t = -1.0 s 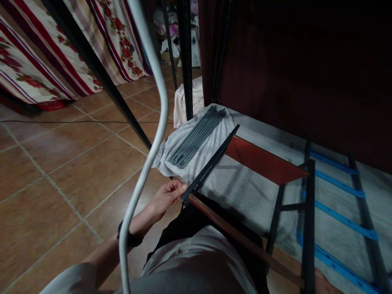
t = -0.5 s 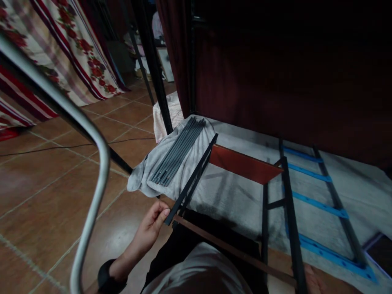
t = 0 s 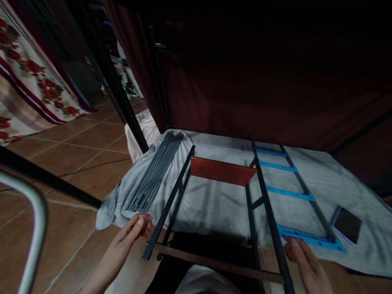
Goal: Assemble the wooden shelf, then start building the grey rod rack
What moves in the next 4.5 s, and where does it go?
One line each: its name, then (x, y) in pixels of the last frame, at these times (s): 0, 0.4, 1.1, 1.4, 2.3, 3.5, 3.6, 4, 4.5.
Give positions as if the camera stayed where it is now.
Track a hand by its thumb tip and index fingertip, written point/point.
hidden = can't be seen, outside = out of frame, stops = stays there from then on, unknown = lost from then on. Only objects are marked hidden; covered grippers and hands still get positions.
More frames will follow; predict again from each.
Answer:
wooden two-tier shelf with black metal frame: (217, 212) (215, 206) (218, 194) (232, 154) (236, 182) (215, 175) (215, 175) (216, 174) (212, 173)
left hand: (148, 219)/(152, 221) (185, 158)/(187, 164) (189, 136)/(193, 141) (180, 74)/(186, 88) (163, 159)/(175, 153) unknown
right hand: (291, 236)/(285, 235) (269, 175)/(263, 177) unknown

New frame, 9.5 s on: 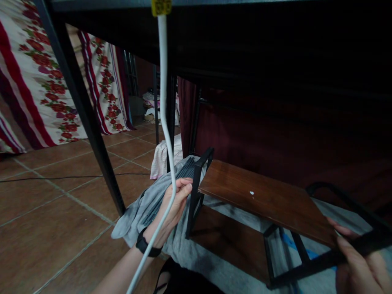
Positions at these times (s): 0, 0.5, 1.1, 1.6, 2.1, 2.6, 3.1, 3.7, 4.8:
left hand: (192, 186)/(191, 185) (193, 188)/(191, 185) (196, 170)/(195, 164) (192, 205)/(190, 201) unknown

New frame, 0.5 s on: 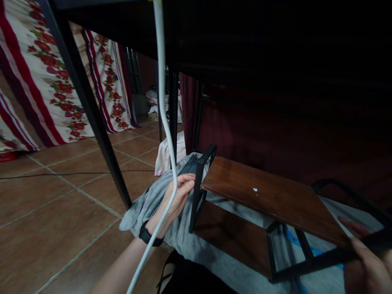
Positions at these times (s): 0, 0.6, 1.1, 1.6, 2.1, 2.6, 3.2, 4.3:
left hand: (196, 183)/(194, 180) (199, 166)/(197, 160) (195, 200)/(193, 196) unknown

